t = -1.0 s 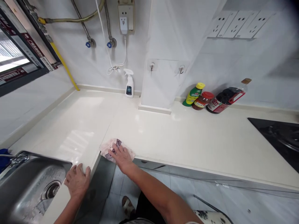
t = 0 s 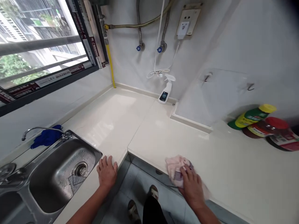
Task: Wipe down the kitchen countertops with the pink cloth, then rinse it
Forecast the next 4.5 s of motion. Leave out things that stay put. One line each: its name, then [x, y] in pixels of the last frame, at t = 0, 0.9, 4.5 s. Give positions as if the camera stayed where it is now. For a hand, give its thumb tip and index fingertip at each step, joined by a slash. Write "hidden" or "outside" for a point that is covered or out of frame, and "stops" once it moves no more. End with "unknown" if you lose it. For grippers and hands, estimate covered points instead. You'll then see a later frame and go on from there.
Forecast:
pink cloth: [180, 170] [145, 144] [143, 106]
right hand: [183, 185]/[180, 170] [146, 153]/[146, 144] [141, 108]/[143, 104]

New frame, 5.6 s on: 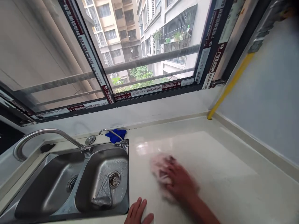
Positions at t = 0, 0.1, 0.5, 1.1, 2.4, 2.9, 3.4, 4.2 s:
pink cloth: [164, 171] [194, 169] [159, 179] outside outside outside outside outside
right hand: [169, 182]/[164, 169] [192, 178]/[189, 166] [156, 189]/[155, 176] outside outside unknown

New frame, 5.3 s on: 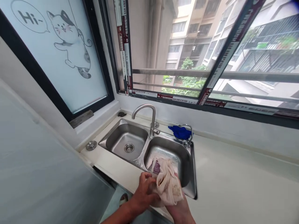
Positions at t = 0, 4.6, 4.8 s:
pink cloth: [166, 180] [133, 130] [133, 130]
left hand: [161, 201]/[158, 186] [130, 126]/[131, 128] [131, 127]/[132, 129]

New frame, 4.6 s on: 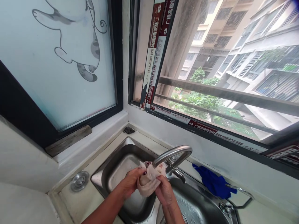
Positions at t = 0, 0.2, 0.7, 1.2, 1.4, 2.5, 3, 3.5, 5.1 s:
pink cloth: [150, 178] [150, 178] [155, 179] [152, 178] [150, 177] [142, 168] [141, 170] [147, 183] [142, 171]
right hand: [155, 176]/[153, 169] [155, 179]/[153, 170] [162, 172]/[158, 164] [163, 171]/[157, 161] [161, 168]/[156, 160] [139, 164]/[136, 164] [135, 160]/[137, 162] [146, 160]/[145, 161] [125, 167]/[130, 174]

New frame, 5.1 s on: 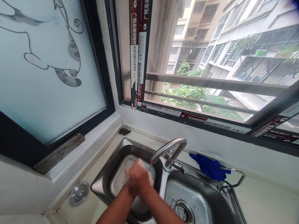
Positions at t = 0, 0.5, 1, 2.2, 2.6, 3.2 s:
pink cloth: [142, 171] [143, 175] [145, 179] [142, 171] [142, 173] [145, 177]

